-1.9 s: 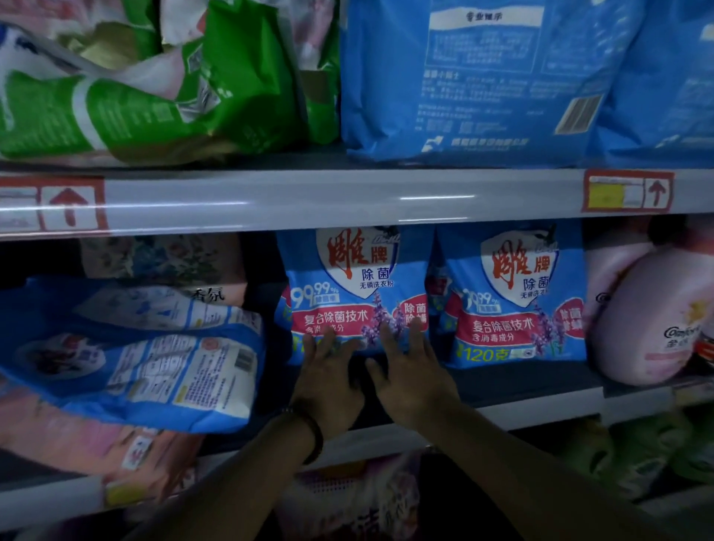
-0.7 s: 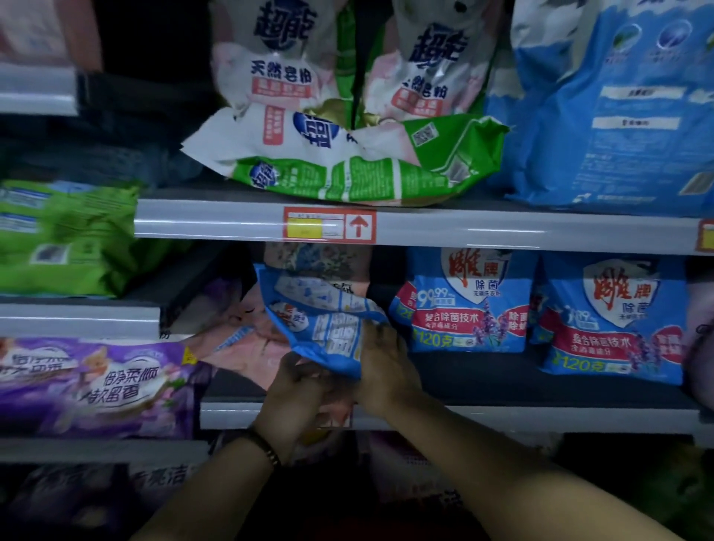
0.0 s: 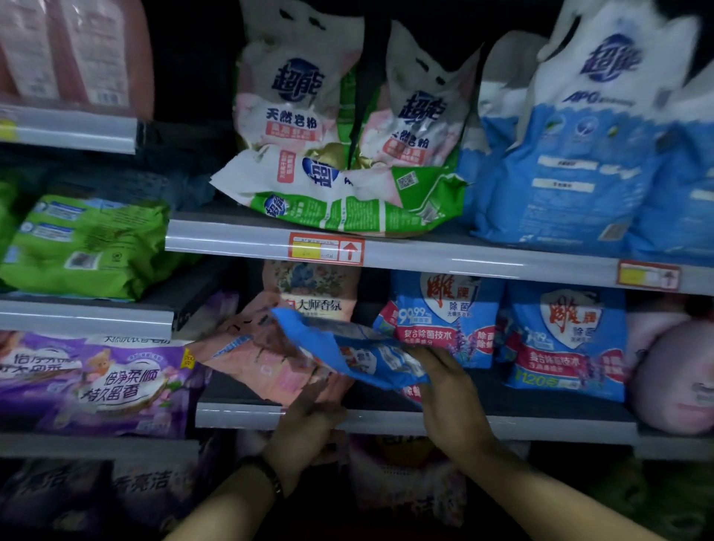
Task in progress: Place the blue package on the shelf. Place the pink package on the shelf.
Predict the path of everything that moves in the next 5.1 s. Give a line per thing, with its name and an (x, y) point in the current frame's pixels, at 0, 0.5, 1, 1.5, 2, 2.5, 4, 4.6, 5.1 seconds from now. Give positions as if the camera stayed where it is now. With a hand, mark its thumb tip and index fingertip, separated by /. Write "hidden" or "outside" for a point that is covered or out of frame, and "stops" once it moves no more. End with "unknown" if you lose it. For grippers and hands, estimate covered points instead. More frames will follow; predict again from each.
blue detergent bag: (355, 351) (455, 378) (464, 413) (457, 391) (451, 331) (453, 329) (458, 331) stops
pink detergent bag: (266, 357) (266, 357) (266, 357) (266, 357) (266, 357) (266, 357) (259, 351) (279, 341) (258, 348)
left hand: (345, 406)/(338, 382) (437, 475)/(397, 408) (449, 445)/(426, 433) (442, 443)/(440, 414) (426, 358)/(412, 340) (422, 353)/(400, 339) (268, 400)/(251, 383) (279, 395)/(268, 368) (230, 385)/(252, 379)
right hand: (423, 381)/(403, 343) (557, 428)/(549, 421) (543, 459)/(532, 431) (507, 449)/(513, 414) (487, 364)/(507, 346) (436, 400)/(471, 344) (278, 410)/(300, 360) (330, 382)/(329, 351) (328, 403)/(325, 377)

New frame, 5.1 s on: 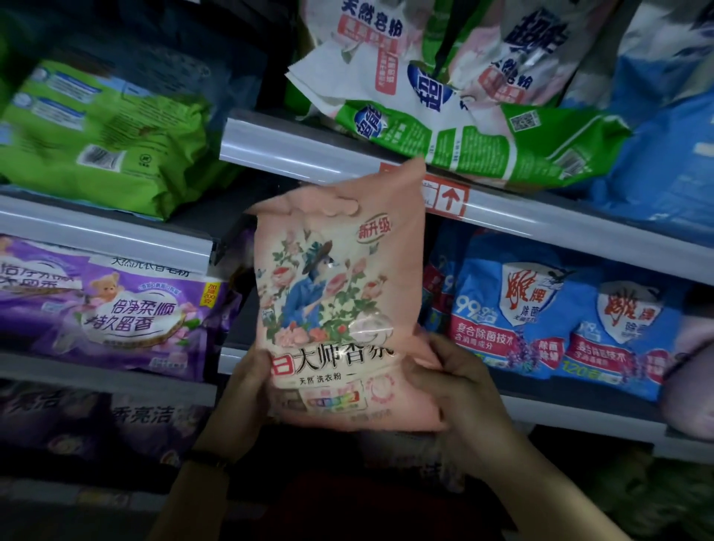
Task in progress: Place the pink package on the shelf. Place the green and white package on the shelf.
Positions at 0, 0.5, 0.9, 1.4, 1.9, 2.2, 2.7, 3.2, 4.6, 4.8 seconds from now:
pink detergent bag: (344, 303) (348, 329) (355, 276) (359, 246) (363, 246) (403, 249) stops
green and white soap powder bag: (457, 117) (457, 117) (457, 117) (457, 117) (457, 117) (457, 117) (457, 117) (447, 120) outside outside
left hand: (277, 337)/(294, 332) (302, 352)/(301, 329) (322, 311)/(315, 284) (321, 283)/(282, 267) (339, 316)/(308, 270) (340, 315)/(327, 296) (409, 269)/(425, 215) (430, 157)/(428, 90) (566, 68)/(444, 33) outside
right hand: (399, 375)/(394, 344) (380, 366)/(385, 358) (388, 308)/(389, 303) (378, 290)/(388, 285) (362, 321)/(389, 282) (380, 322)/(380, 294) (487, 253)/(479, 235) (520, 173)/(545, 84) outside outside

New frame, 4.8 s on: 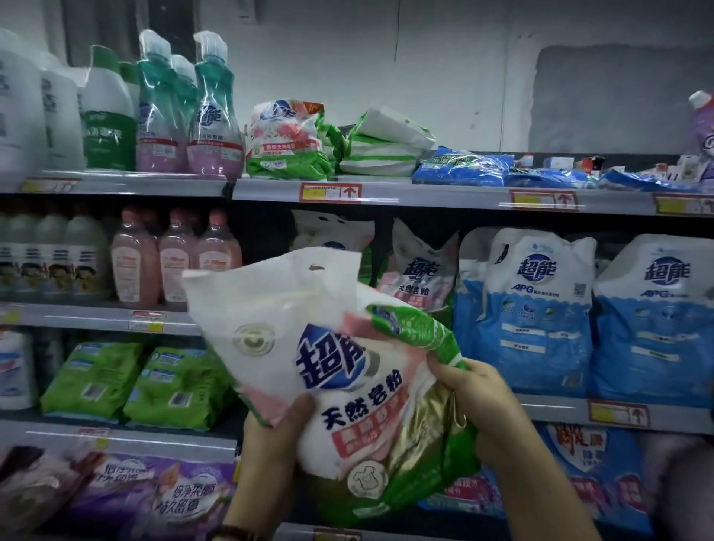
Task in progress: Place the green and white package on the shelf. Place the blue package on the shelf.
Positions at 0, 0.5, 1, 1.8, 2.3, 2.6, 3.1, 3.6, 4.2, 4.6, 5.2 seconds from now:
green and white soap powder bag: (340, 385) (361, 376) (352, 340) (338, 298) (339, 295) (337, 292) (335, 288) (347, 289) stops
blue and white spouted pouch: (658, 321) (658, 321) (658, 321) (658, 321) (658, 321) (658, 321) (658, 321) (658, 321) (665, 307) (675, 311) outside
left hand: (327, 401)/(311, 371) (337, 359)/(328, 358) (329, 307)/(326, 322) (310, 282)/(301, 294) (324, 348)/(298, 316) (316, 345)/(296, 318) (369, 344)/(339, 313) (546, 372)/(559, 345) (650, 338)/(619, 309) (638, 318)/(612, 313) (675, 320)/(671, 330)
right hand: (422, 360)/(420, 380) (404, 379)/(406, 382) (406, 308)/(401, 315) (375, 277)/(367, 290) (358, 353)/(368, 329) (354, 344)/(364, 328) (409, 333)/(415, 328) (579, 354)/(600, 342) (643, 336)/(668, 324) (648, 348)/(677, 329) (688, 386)/outside

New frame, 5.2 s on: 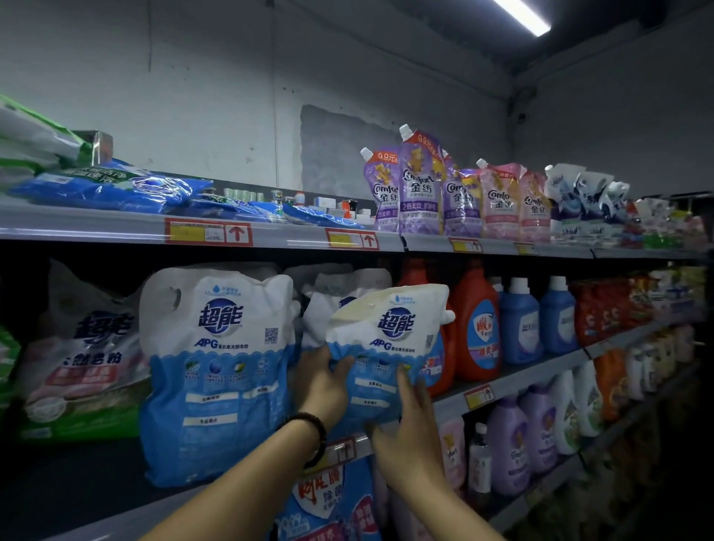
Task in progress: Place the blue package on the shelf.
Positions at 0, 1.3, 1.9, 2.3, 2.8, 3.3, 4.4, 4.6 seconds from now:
blue and white spouted pouch: (385, 351) (395, 390) (378, 369) (380, 345) (354, 335) (351, 343) (345, 348) (345, 348)
left hand: (351, 351)/(350, 361) (305, 356)/(328, 383) (356, 432)/(329, 388) (366, 397)/(339, 357) (346, 376)/(312, 331) (344, 372)/(306, 353) (168, 482)/(172, 455) (168, 475)/(175, 456)
right hand: (363, 416)/(401, 358) outside/(492, 436) (494, 459)/(453, 424) (417, 398)/(427, 367) (379, 371)/(385, 349) (353, 381)/(370, 343) (209, 422)/(214, 382) (184, 404)/(176, 352)

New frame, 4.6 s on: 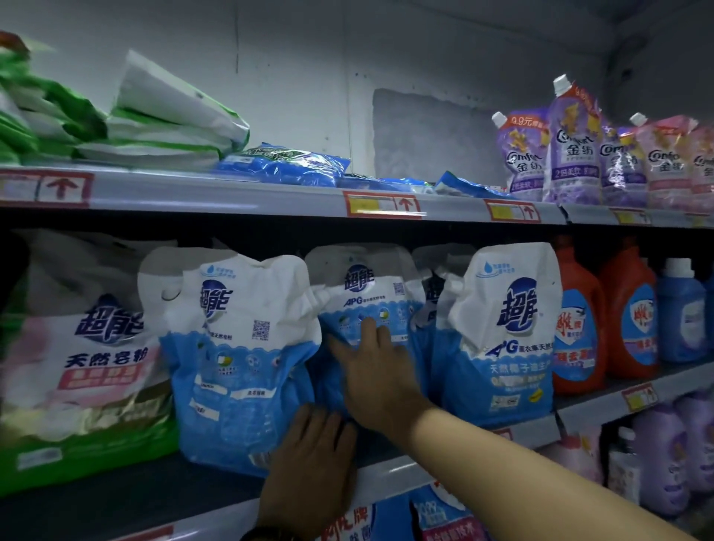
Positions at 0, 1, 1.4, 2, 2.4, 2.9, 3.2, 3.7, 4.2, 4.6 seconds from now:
blue and white spouted pouch: (368, 329) (402, 360) (407, 356) (395, 352) (378, 349) (379, 350) (371, 341) stops
left hand: (344, 451)/(345, 433) (354, 453)/(346, 429) (357, 461)/(362, 417) (360, 468)/(355, 419) (364, 470)/(357, 407) (360, 481)/(357, 423) (364, 474)/(356, 429) (363, 474)/(355, 453) (359, 475)/(364, 456) (310, 456)/(266, 398)
right hand: (347, 382)/(335, 330) (425, 362)/(422, 361) (353, 382)/(419, 342) (379, 393)/(397, 355) (389, 370)/(408, 345) (339, 422)/(372, 381) (359, 393)/(375, 378) (327, 386)/(391, 362) (335, 369)/(346, 365) (281, 337)/(307, 358)

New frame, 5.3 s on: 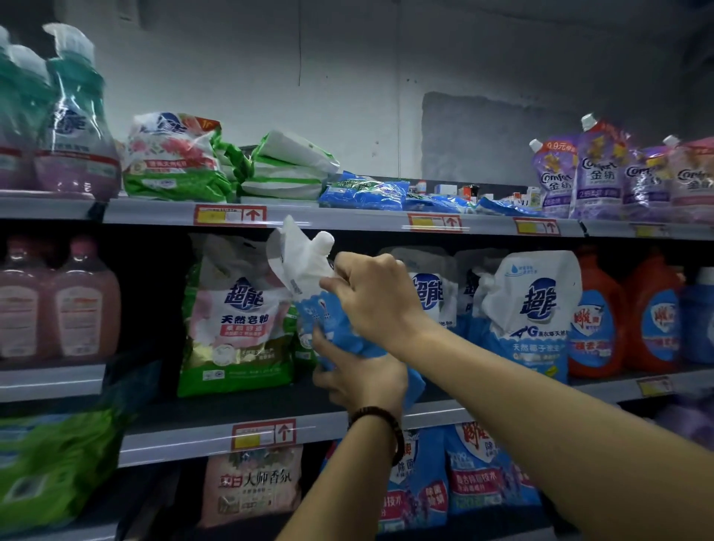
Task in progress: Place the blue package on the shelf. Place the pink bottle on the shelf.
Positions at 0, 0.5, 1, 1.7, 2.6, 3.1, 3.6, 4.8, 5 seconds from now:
blue and white spouted pouch: (335, 318) (367, 339) (399, 313) (420, 323) (419, 327) (422, 323) (422, 323) hidden hidden
left hand: (391, 347)/(321, 322) (391, 387)/(352, 347) (395, 358)/(386, 340) (410, 349)/(402, 336) (399, 346)/(397, 348) (258, 414)/(261, 412) (66, 401)/(38, 364) (88, 376)/(57, 326) (88, 380)/(52, 325)
right hand: (322, 276)/(355, 287) (401, 309)/(420, 295) (442, 367)/(452, 330) (449, 353)/(482, 317) (417, 347)/(450, 313) (402, 364)/(410, 351) (177, 364)/(197, 377) (63, 321)/(110, 316) (99, 319)/(120, 318)

